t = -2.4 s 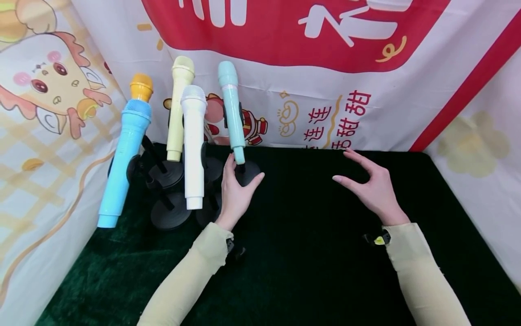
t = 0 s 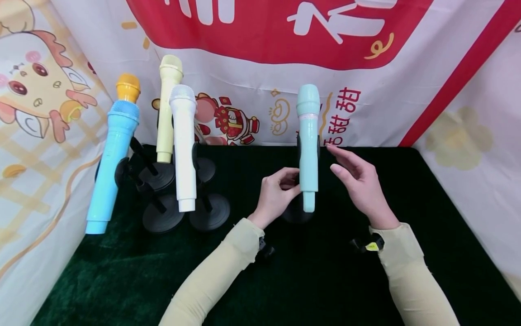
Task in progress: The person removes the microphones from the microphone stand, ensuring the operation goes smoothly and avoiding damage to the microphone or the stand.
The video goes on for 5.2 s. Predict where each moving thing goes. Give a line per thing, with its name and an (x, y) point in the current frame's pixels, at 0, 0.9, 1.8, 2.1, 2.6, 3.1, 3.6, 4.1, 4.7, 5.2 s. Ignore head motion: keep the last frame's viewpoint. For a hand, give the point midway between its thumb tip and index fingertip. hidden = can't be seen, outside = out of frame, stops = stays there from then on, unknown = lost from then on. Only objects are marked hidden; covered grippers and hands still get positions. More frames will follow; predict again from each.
mint green microphone: (309, 146) (308, 146) (308, 145) (308, 145) (309, 142) (309, 135) (309, 129) stops
right hand: (326, 155) (304, 135) (301, 133) (301, 133) (302, 129) (303, 121) (304, 116) (304, 114) (302, 120) (302, 125)

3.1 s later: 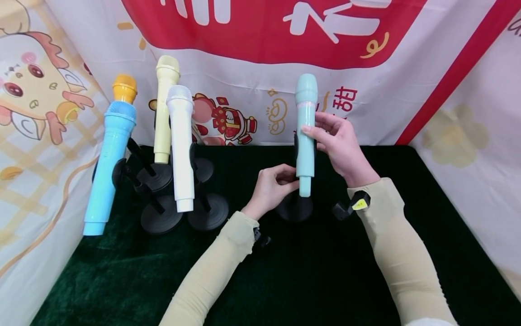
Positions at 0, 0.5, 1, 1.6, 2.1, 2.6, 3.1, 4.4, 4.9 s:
mint green microphone: (306, 134) (306, 128) (306, 126) (306, 125) (306, 125) (305, 124) (305, 123) (306, 117) (306, 114)
right hand: (300, 121) (301, 115) (300, 113) (299, 119) (299, 124) (298, 122) (298, 122) (300, 114) (301, 110)

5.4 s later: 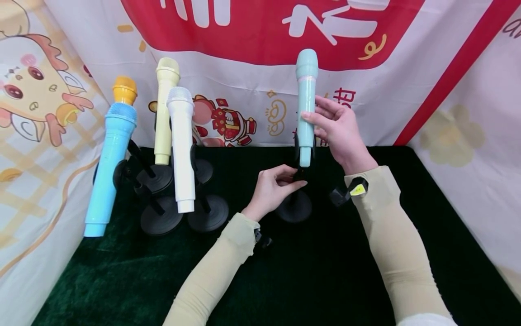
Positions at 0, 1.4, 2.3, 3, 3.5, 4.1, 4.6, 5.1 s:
mint green microphone: (306, 107) (324, 79) (344, 91) (346, 117) (351, 132) (361, 149) (371, 164) (389, 172)
right hand: (303, 104) (318, 83) (337, 95) (339, 120) (346, 134) (357, 152) (368, 164) (385, 173)

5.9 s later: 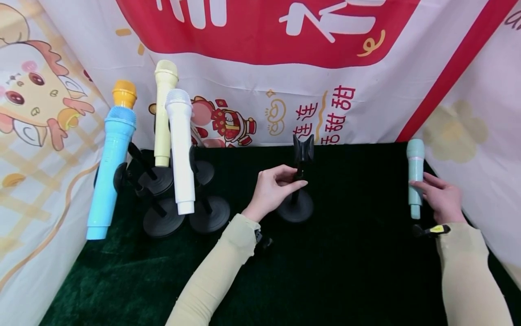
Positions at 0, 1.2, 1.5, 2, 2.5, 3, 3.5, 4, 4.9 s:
right hand: (410, 176) (411, 175) (412, 176) (416, 177) (417, 176) (415, 158) (393, 144) (352, 145) (303, 159)

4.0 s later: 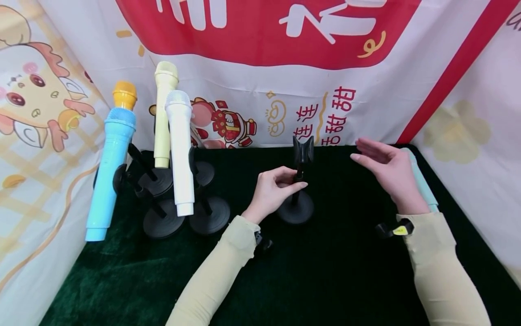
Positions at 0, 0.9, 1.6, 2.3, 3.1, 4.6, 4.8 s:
right hand: (352, 146) (303, 160) (292, 159) (293, 162) (294, 167) (293, 172) (293, 173)

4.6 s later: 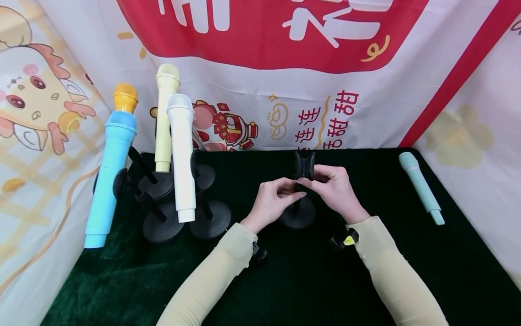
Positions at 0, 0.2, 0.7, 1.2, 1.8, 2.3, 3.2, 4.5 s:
black microphone stand: (301, 188) (301, 189) (300, 189) (300, 189) (299, 189) (289, 173) (262, 149) (254, 149)
white microphone: (183, 157) (183, 157) (183, 157) (183, 157) (183, 157) (183, 157) (182, 156) (211, 150)
black microphone stand: (204, 206) (204, 206) (204, 206) (204, 206) (204, 206) (204, 206) (201, 204) (227, 202)
left hand: (297, 189) (297, 189) (292, 188) (271, 199) (235, 211) (204, 213) (196, 201) (223, 187)
right hand: (296, 177) (296, 177) (295, 177) (294, 189) (291, 194) (280, 175) (255, 151) (259, 151)

